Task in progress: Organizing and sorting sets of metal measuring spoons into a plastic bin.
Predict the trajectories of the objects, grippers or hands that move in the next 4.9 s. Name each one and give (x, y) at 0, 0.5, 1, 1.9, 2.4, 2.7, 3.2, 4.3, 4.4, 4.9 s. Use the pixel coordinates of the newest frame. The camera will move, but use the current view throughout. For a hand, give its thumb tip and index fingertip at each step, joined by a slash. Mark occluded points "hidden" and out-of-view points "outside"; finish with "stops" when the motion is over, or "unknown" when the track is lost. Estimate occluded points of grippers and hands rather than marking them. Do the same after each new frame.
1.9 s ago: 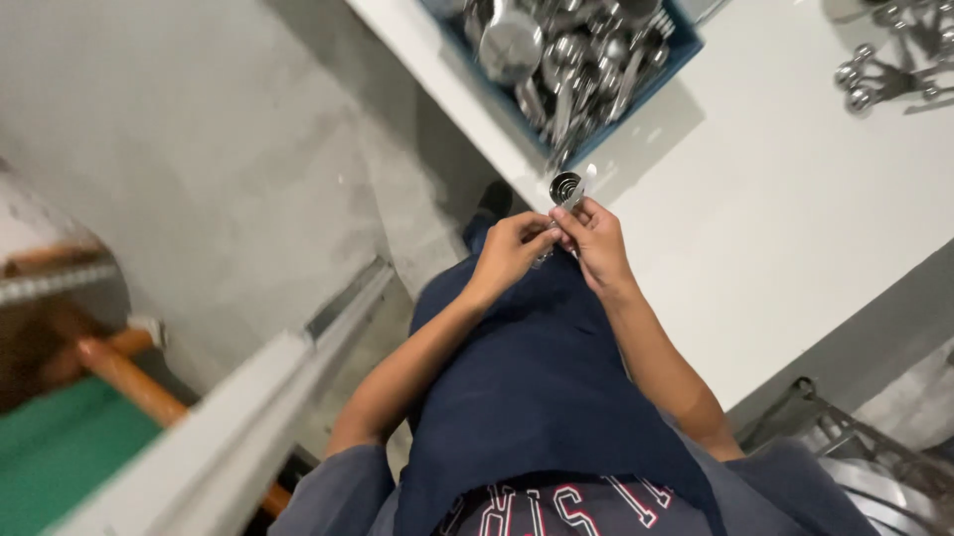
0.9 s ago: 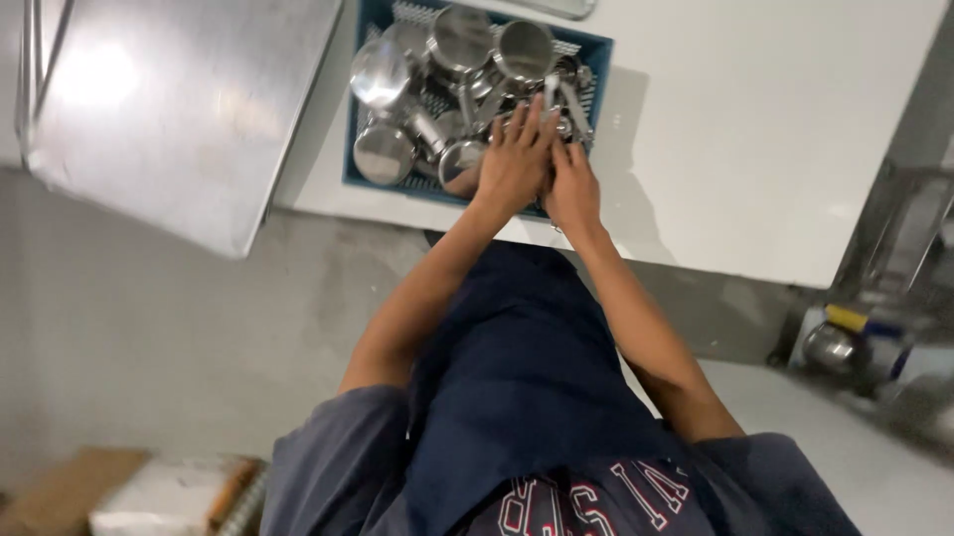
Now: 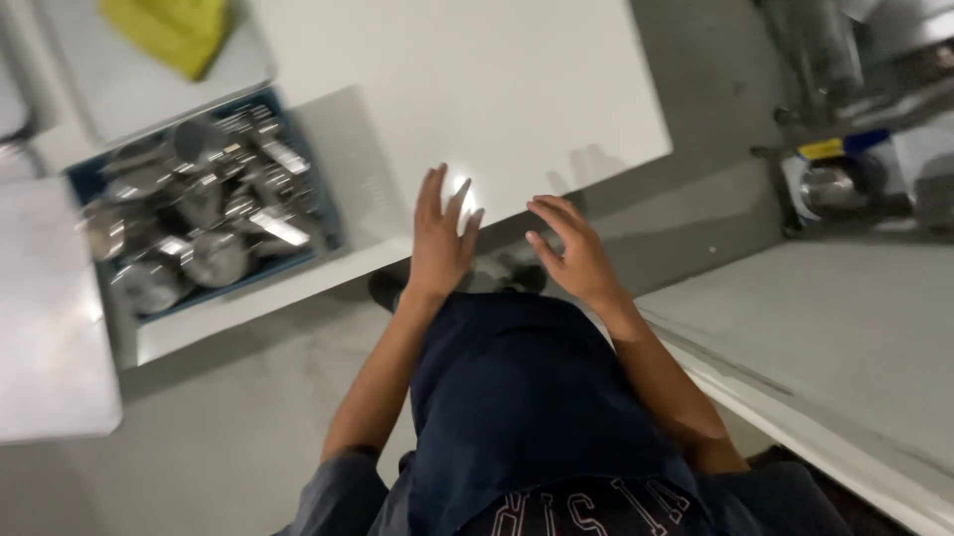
left hand: (479, 213)/(467, 182) (722, 154)/(723, 109) (823, 0)/outside outside outside outside outside outside outside outside
right hand: (528, 235)/(528, 205) (769, 147)/(787, 116) outside outside outside outside outside outside outside outside

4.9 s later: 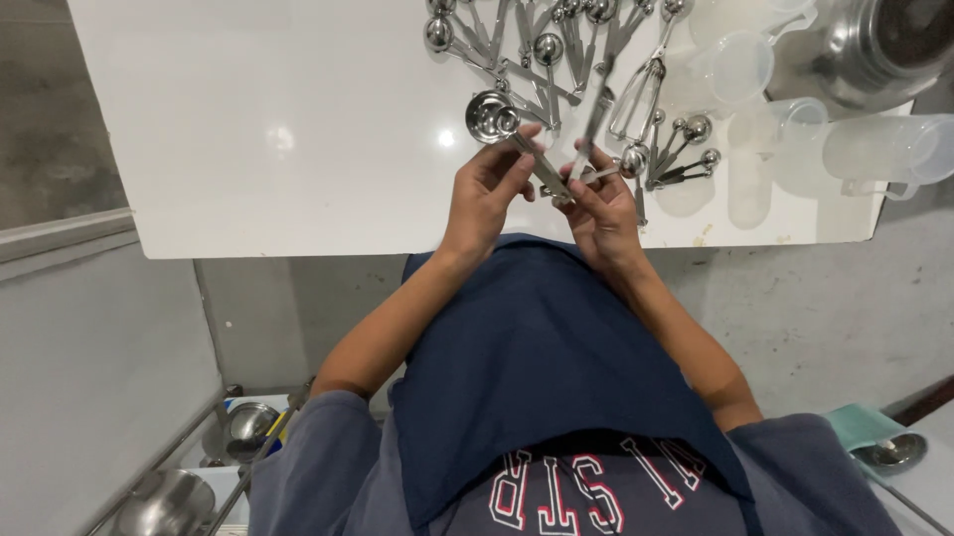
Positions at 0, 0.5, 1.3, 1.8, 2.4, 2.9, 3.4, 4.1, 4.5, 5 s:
steel measuring spoon set: (537, 152) (512, 147) (547, 189) (555, 177) (551, 165) (572, 157) (573, 173) (589, 175) (619, 152) (629, 147)
left hand: (528, 158)/(538, 133) (513, 147)/(508, 141) (520, 193)/(527, 201) (543, 210)/(530, 199) (552, 193)/(552, 192) (502, 150)/(510, 154) (454, 151)/(454, 144) (552, 187)/(579, 191) (552, 194)/(556, 193) (560, 193)/(578, 155)
right hand: (577, 184)/(581, 148) (542, 194)/(527, 184) (554, 177)/(536, 152) (547, 191)/(538, 172) (553, 186)/(560, 165) (611, 154)/(608, 133) (588, 172)/(594, 162) (618, 138)/(616, 116) (682, 124)/(686, 98) (661, 132)/(688, 94)

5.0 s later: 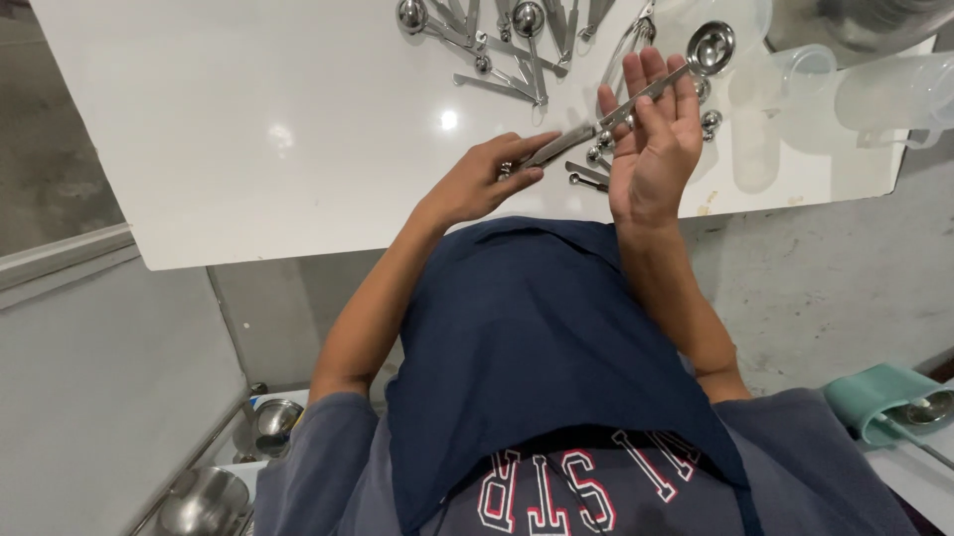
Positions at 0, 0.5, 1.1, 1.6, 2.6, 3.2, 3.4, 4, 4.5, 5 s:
steel measuring spoon set: (614, 118) (618, 113) (536, 128) (604, 111) (607, 118) (617, 99) (642, 97) (605, 110) (541, 133) (566, 110)
left hand: (544, 173)/(560, 132) (516, 174)/(524, 137) (520, 112)/(508, 98) (556, 190)/(545, 153) (521, 170)/(523, 145) (560, 225)/(565, 197) (574, 176)/(553, 125) (500, 186)/(504, 170) (550, 118)/(537, 125) (506, 199)/(530, 198)
right hand: (647, 99)/(674, 54) (634, 107)/(673, 60) (536, 162)/(527, 117) (606, 109)/(610, 89) (622, 104)/(622, 67) (618, 102)/(614, 70) (650, 93)/(653, 57) (606, 101)/(614, 67) (551, 144)/(523, 123) (581, 101)/(578, 63)

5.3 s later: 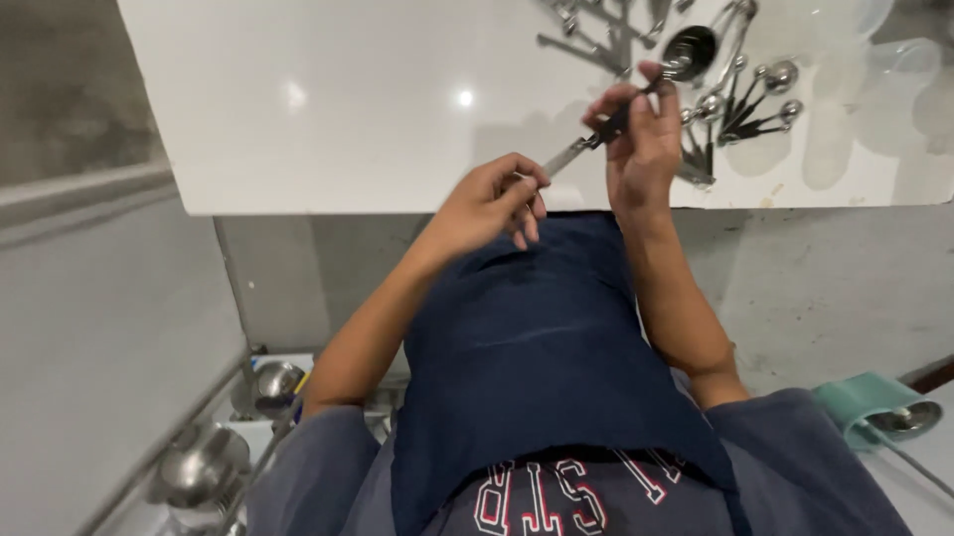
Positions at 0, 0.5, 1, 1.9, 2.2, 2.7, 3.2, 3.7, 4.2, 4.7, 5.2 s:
steel measuring spoon set: (626, 112) (521, 171) (413, 249) (89, 317) outside outside outside outside outside outside outside
left hand: (533, 186)/(546, 178) (484, 246)/(508, 231) (395, 249)/(386, 227) (40, 327)/(48, 323) outside outside outside outside outside outside outside
right hand: (642, 98)/(643, 65) (524, 170)/(508, 146) (429, 247)/(414, 244) (117, 309)/(107, 303) outside outside outside outside outside outside outside

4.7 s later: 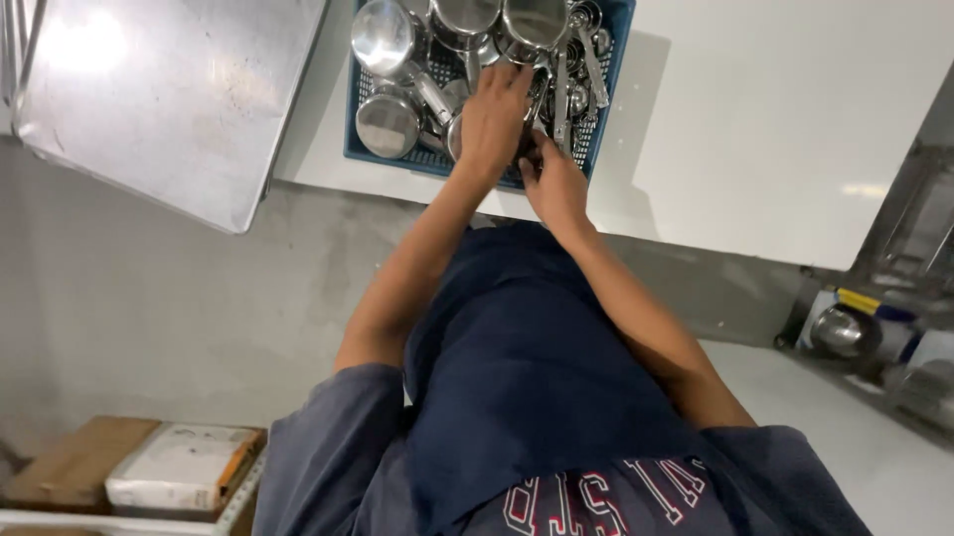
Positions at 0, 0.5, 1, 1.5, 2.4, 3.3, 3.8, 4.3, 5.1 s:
steel measuring spoon set: (534, 116) (549, 134) hidden hidden hidden hidden hidden hidden hidden
left hand: (520, 95)/(520, 55) (539, 111)/(542, 80) (636, 227)/(644, 208) (903, 314)/(926, 304) outside outside outside outside outside
right hand: (522, 163)/(532, 130) (535, 178)/(546, 159) (683, 245)/(696, 225) (907, 339)/(928, 326) outside outside outside outside outside

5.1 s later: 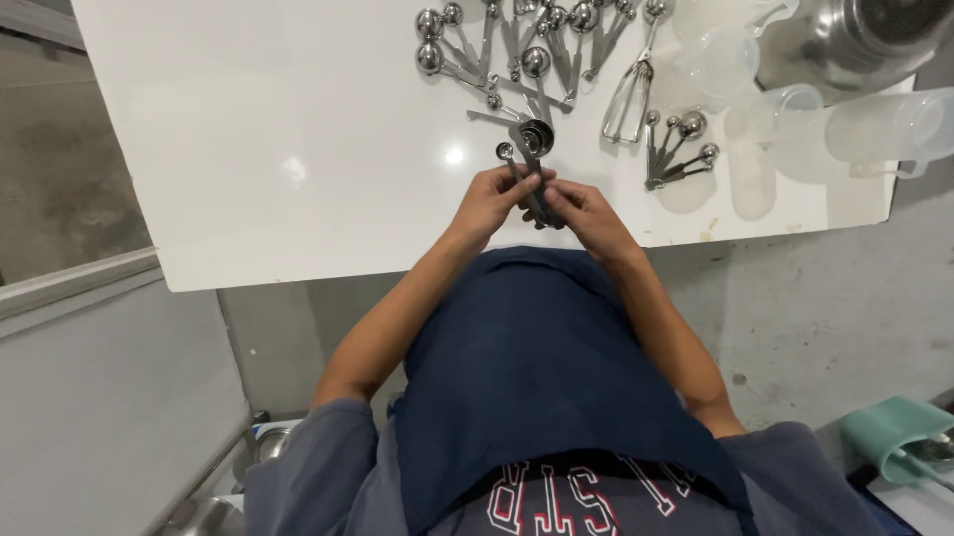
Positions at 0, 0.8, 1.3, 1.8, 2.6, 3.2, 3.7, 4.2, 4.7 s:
steel measuring spoon set: (535, 173) (542, 170) (525, 178) (531, 178) (535, 161) (541, 164) (546, 163) (537, 163) (482, 178)
left hand: (537, 180)/(550, 178) (512, 169)/(518, 166) (527, 171)/(519, 162) (504, 157)/(508, 146) (521, 155)/(518, 152) (510, 151)/(489, 130) (503, 137)/(523, 135) (529, 145)/(525, 141) (463, 158)/(456, 144)
right hand: (545, 196)/(529, 192) (561, 160)/(550, 158) (523, 196)/(521, 179) (545, 172)/(534, 172) (542, 173)/(527, 165) (542, 170)/(535, 162) (542, 172)/(538, 157) (538, 173)/(525, 158) (493, 192)/(479, 178)

